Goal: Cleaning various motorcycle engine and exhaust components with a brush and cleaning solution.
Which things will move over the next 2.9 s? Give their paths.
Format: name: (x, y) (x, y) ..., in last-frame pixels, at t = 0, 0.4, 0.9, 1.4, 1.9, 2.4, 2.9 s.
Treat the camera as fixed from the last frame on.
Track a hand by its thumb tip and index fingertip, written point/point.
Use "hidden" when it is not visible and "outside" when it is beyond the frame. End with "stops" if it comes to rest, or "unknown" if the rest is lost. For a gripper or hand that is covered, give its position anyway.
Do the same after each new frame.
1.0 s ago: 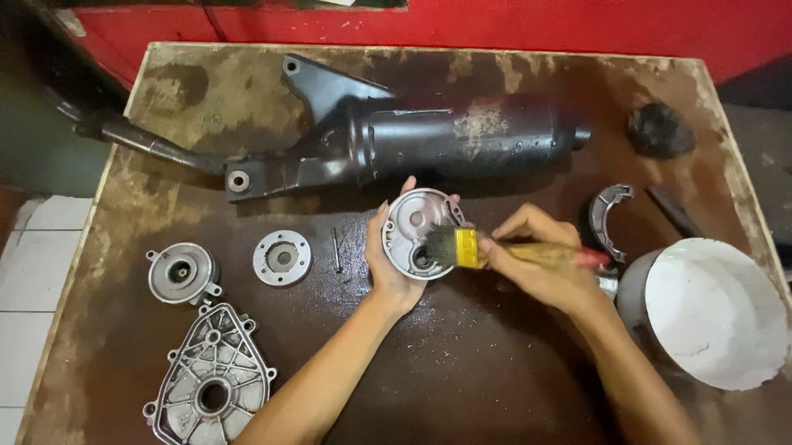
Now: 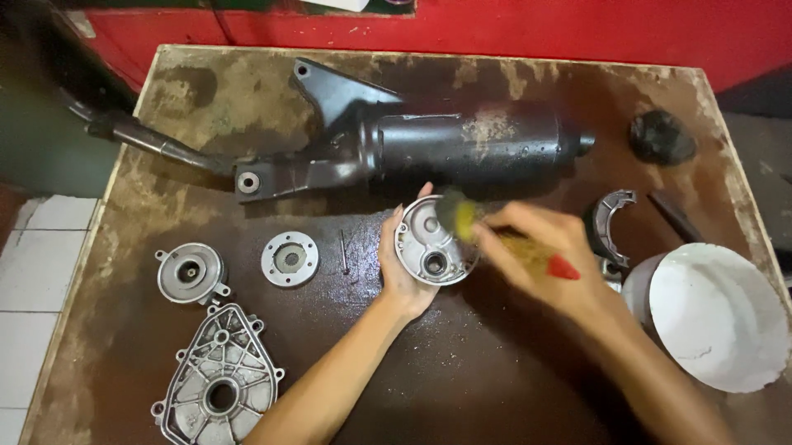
yellow paintbrush with red tip: (510, 244) (505, 256) (498, 264) (506, 260) (516, 271) (524, 271) (529, 269)
right hand: (482, 230)/(489, 220) (472, 268)/(475, 258) (463, 275)/(464, 271) (473, 271)/(478, 265) (484, 289)/(486, 284) (493, 289)/(494, 278) (495, 283)/(495, 273)

